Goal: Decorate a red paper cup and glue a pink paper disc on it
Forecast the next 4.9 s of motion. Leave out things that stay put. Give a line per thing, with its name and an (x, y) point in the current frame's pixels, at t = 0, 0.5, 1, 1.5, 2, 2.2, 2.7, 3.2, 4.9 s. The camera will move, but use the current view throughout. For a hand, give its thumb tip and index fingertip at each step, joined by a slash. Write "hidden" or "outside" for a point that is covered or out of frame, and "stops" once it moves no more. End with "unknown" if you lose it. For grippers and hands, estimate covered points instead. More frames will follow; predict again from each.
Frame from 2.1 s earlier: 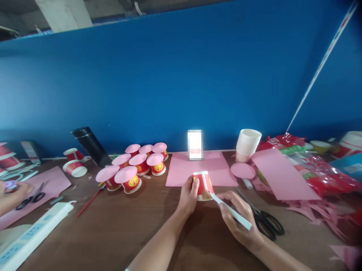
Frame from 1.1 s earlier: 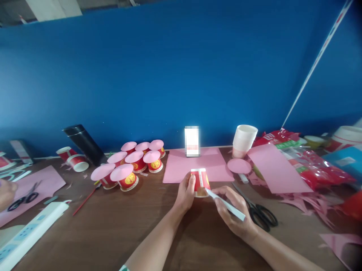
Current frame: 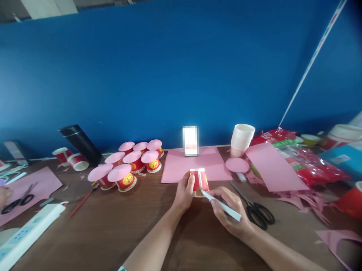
left hand: (193, 175)/(199, 175) (193, 174)/(199, 174) (191, 173)/(198, 174) (190, 173)/(197, 175) (190, 174)/(197, 177) (190, 173)/(198, 176) (191, 174)/(198, 175) (191, 173)/(197, 175) (186, 172)/(193, 171)

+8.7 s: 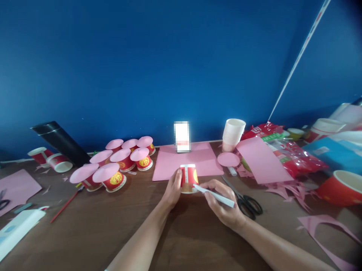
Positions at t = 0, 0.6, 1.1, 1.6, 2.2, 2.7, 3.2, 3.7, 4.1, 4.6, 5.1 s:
right hand: (207, 193)/(202, 189) (206, 194)/(201, 190) (207, 194)/(201, 190) (206, 194)/(202, 189) (206, 193)/(200, 189) (205, 194)/(200, 190) (208, 194)/(203, 191) (207, 189)/(206, 181) (207, 189)/(207, 183) (208, 194)/(204, 186) (205, 192)/(201, 191)

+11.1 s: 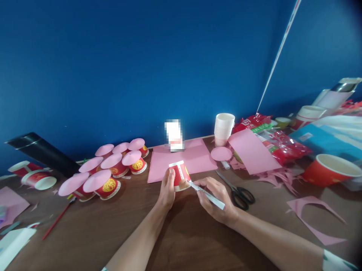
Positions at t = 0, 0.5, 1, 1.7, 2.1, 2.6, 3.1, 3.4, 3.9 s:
white marker pen: (206, 194) (208, 195) (208, 185) (201, 185) stops
right hand: (200, 190)/(195, 187) (201, 192)/(195, 189) (202, 184)/(198, 177) (203, 186)/(196, 170) (204, 186)/(197, 173) (207, 184)/(200, 169) (206, 179)/(201, 172) (200, 187)/(190, 180) (201, 186)/(190, 179)

